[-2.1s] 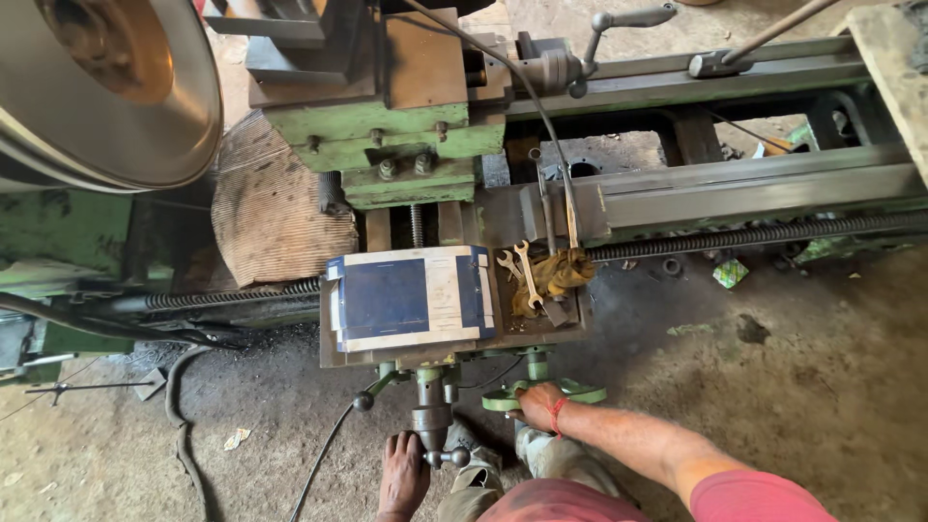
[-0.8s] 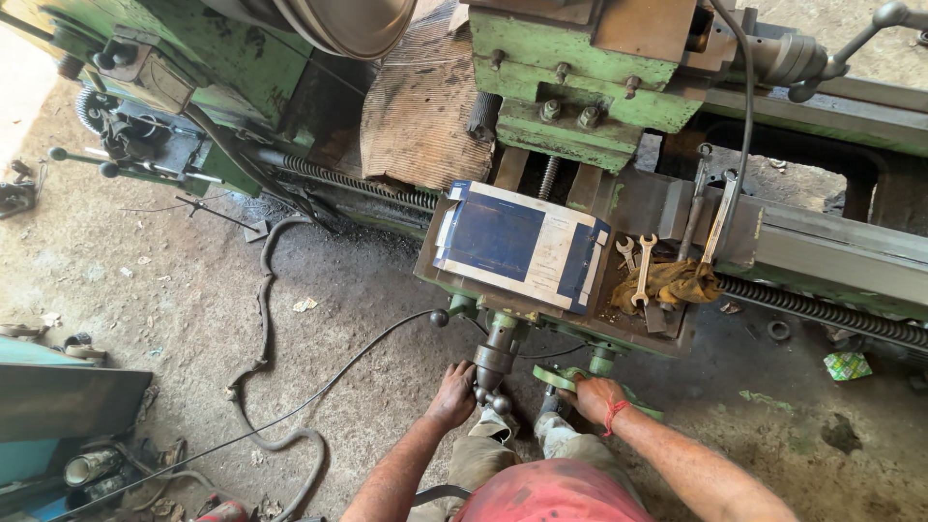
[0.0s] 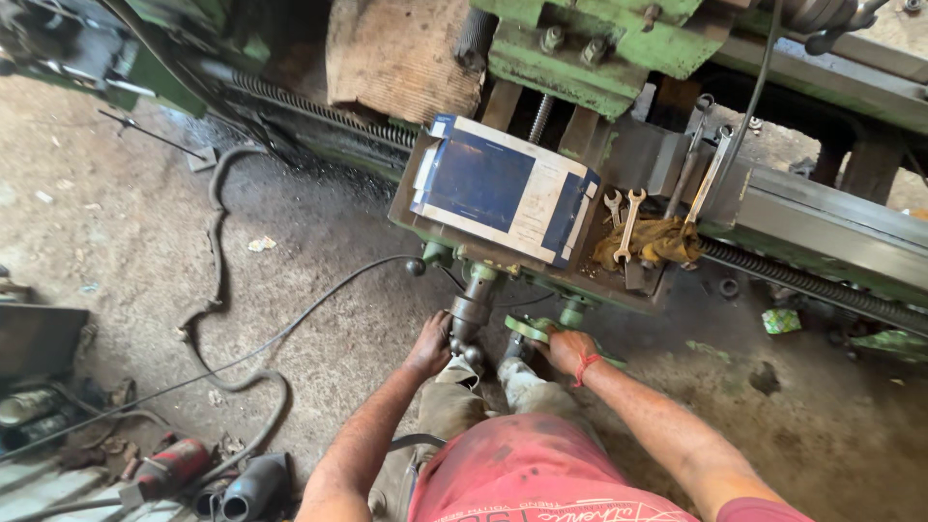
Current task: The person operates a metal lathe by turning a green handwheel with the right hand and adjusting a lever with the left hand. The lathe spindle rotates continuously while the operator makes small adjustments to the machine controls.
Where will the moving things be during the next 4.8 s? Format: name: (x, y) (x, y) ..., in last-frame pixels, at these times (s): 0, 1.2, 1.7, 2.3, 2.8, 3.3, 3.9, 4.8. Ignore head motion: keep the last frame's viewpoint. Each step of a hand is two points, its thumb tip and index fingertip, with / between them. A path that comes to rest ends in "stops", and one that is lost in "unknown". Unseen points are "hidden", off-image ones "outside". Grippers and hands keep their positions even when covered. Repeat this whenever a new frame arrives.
left hand: (452, 343)/(456, 316) (462, 340)/(451, 300) (465, 346)/(446, 303) (461, 350)/(454, 338) (464, 348)/(460, 344) (468, 343)/(464, 339) (471, 343)/(471, 351) (474, 341)/(480, 357)

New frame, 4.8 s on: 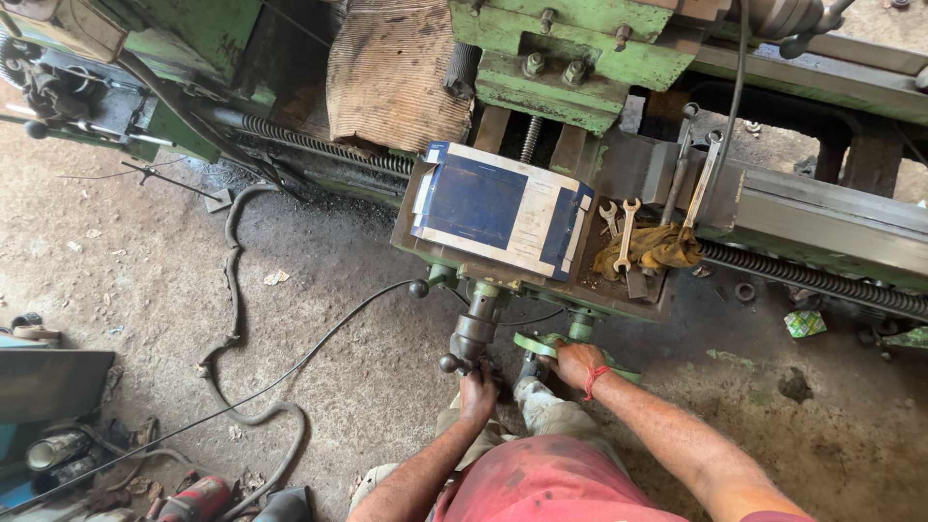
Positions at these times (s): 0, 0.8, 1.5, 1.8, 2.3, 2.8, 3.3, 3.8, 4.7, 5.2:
left hand: (486, 360)/(494, 376) (488, 360)/(490, 375) (489, 360)/(492, 370) (490, 361)/(490, 370) (488, 361)/(499, 375) (488, 361)/(503, 376) (487, 363)/(506, 380) (487, 364)/(509, 381) (516, 382)/(503, 394) (511, 403)/(464, 354)

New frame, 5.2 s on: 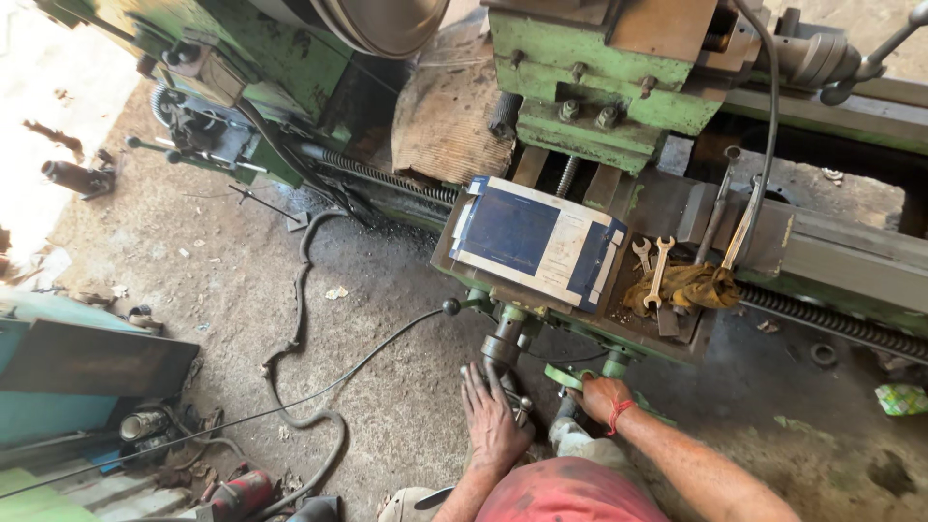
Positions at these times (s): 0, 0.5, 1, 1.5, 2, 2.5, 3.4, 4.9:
left hand: (526, 421)/(484, 367) (527, 422)/(484, 364) (520, 423)/(479, 362) (516, 425)/(478, 361) (508, 422)/(487, 360) (503, 419)/(498, 371) (495, 417)/(490, 366) (475, 412)/(492, 368)

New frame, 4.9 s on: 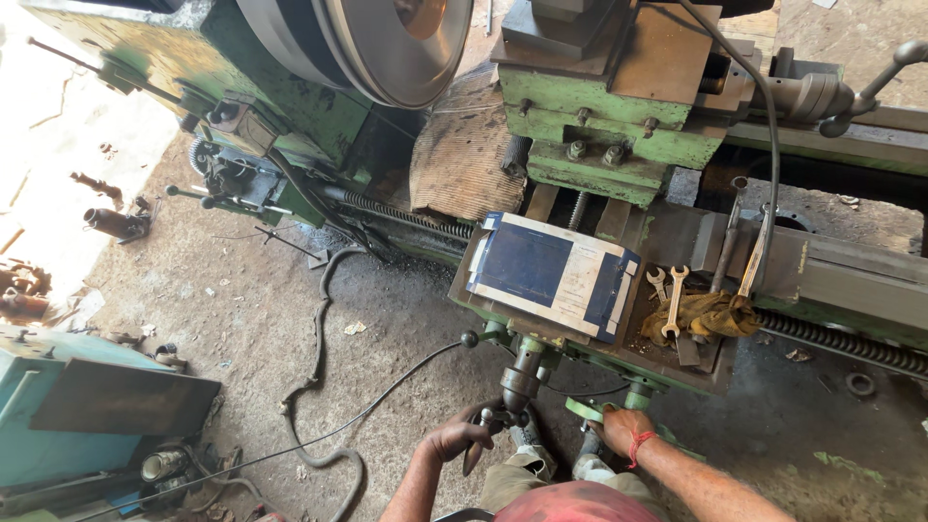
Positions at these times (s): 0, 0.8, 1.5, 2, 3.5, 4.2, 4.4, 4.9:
steel three-ball crank handle: (510, 415) (500, 400) (422, 404) outside (584, 438) (579, 444) (581, 445) (578, 435)
green handwheel: (625, 428) (624, 417) (641, 230) (701, 436) (720, 469) (726, 478) (730, 481) (728, 473)
left hand: (486, 445)/(503, 401) (492, 409)/(488, 401) (397, 428)/(393, 412) outside (574, 462)/(566, 429) (572, 472)/(564, 432) (574, 472)/(563, 432) (579, 460)/(552, 435)
right hand: (587, 422)/(608, 418) (580, 409)/(602, 404) (587, 272)/(632, 237) (663, 450)/(717, 434) (660, 441)/(709, 431) (658, 446)/(708, 441) stops

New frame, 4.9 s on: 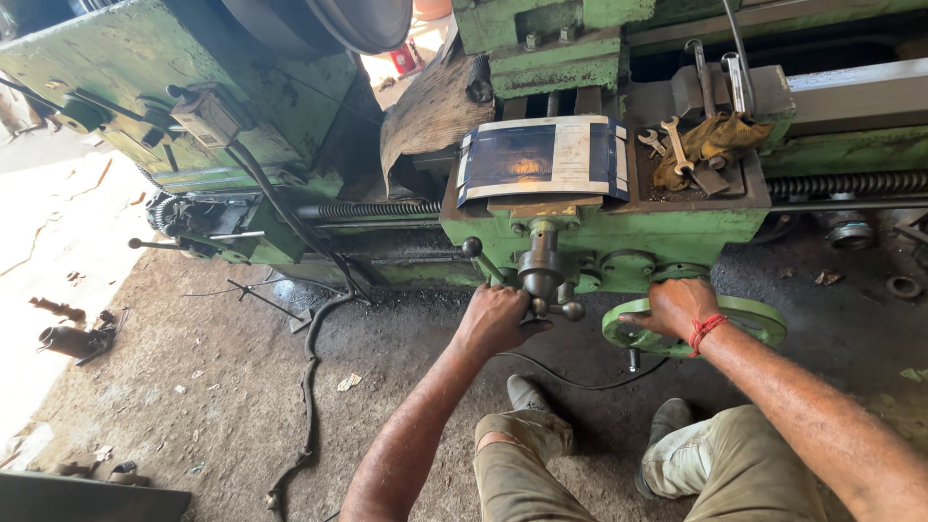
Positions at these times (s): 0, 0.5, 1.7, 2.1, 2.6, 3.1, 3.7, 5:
right hand: (622, 318)/(665, 308) (621, 318)/(664, 309) (622, 317)/(665, 308) (622, 317)/(665, 309) (623, 317)/(664, 307) (622, 317)/(665, 308) (621, 316)/(663, 306) (651, 307)/(688, 296)

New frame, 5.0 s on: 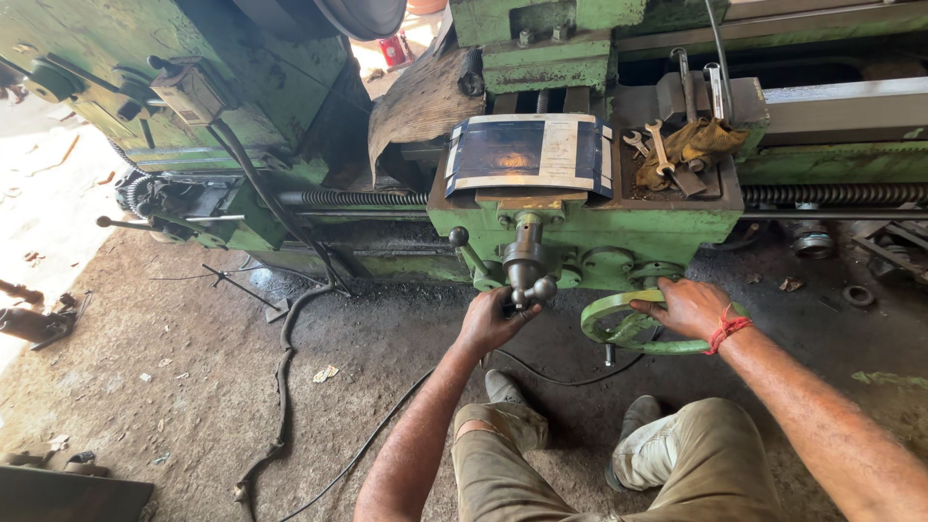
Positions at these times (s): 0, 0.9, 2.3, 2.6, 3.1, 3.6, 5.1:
left hand: (539, 311)/(518, 308) (541, 308)/(523, 307) (540, 303)/(533, 307) (541, 301)/(534, 309) (538, 301)/(536, 313) (535, 300)/(541, 313) (528, 300)/(546, 308)

